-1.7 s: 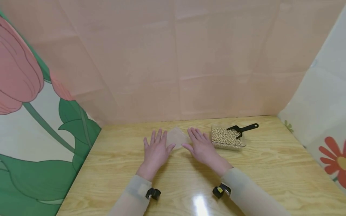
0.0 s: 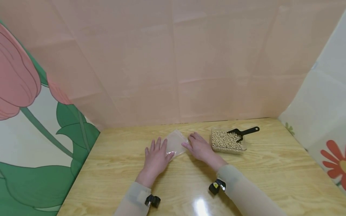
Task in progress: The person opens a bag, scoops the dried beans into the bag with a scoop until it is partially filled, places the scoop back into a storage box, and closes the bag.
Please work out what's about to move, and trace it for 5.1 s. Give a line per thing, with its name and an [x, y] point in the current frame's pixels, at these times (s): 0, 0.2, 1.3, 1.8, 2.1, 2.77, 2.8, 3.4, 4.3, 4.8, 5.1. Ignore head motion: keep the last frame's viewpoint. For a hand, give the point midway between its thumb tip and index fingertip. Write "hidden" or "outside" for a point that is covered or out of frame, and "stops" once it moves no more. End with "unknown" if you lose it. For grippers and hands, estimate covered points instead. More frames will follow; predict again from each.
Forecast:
right hand: [192, 140] [193, 141] [197, 145] [194, 149] [193, 150] [189, 152] [189, 152] [187, 153] [187, 142] stops

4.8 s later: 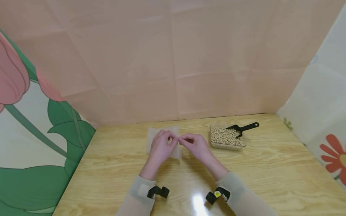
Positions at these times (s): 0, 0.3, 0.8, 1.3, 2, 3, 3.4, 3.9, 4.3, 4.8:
clear plastic zip bag: [170, 140] [169, 141] [172, 148] [172, 148] [172, 148] [174, 147] [174, 146] [173, 143] stops
left hand: [182, 140] [184, 139] [183, 139] [183, 140] [182, 139] [181, 139] [179, 138] [176, 137] [174, 137] [171, 137]
right hand: [184, 140] [184, 140] [184, 139] [184, 140] [185, 139] [186, 139] [187, 138] [190, 138] [191, 137] [193, 138]

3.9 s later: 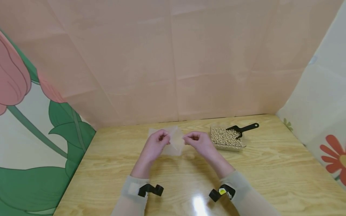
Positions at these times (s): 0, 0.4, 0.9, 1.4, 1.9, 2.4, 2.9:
right hand: [190, 138] [191, 138] [193, 139] [191, 139] [191, 137] [201, 132] [217, 132]

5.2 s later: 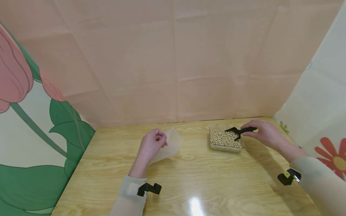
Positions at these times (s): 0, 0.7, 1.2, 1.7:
right hand: [249, 132] [254, 130] [257, 131] [252, 135]

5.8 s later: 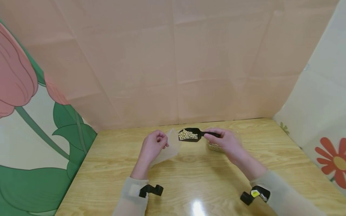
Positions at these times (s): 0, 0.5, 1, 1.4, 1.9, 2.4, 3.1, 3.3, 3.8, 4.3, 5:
black plastic scoop: [197, 134] [189, 135] [186, 136] [184, 135] [183, 136] [194, 132] [225, 135] [232, 134] [241, 135] [245, 136] [244, 137]
right hand: [210, 134] [201, 134] [196, 135] [194, 135] [194, 136] [206, 132] [238, 135] [245, 135] [253, 136] stops

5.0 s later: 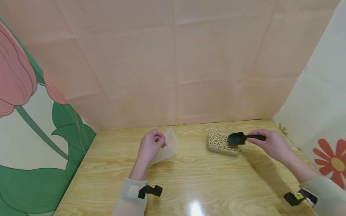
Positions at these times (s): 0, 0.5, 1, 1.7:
black plastic scoop: [243, 138] [239, 139] [237, 140] [234, 141]
right hand: [254, 137] [249, 138] [247, 140] [244, 140]

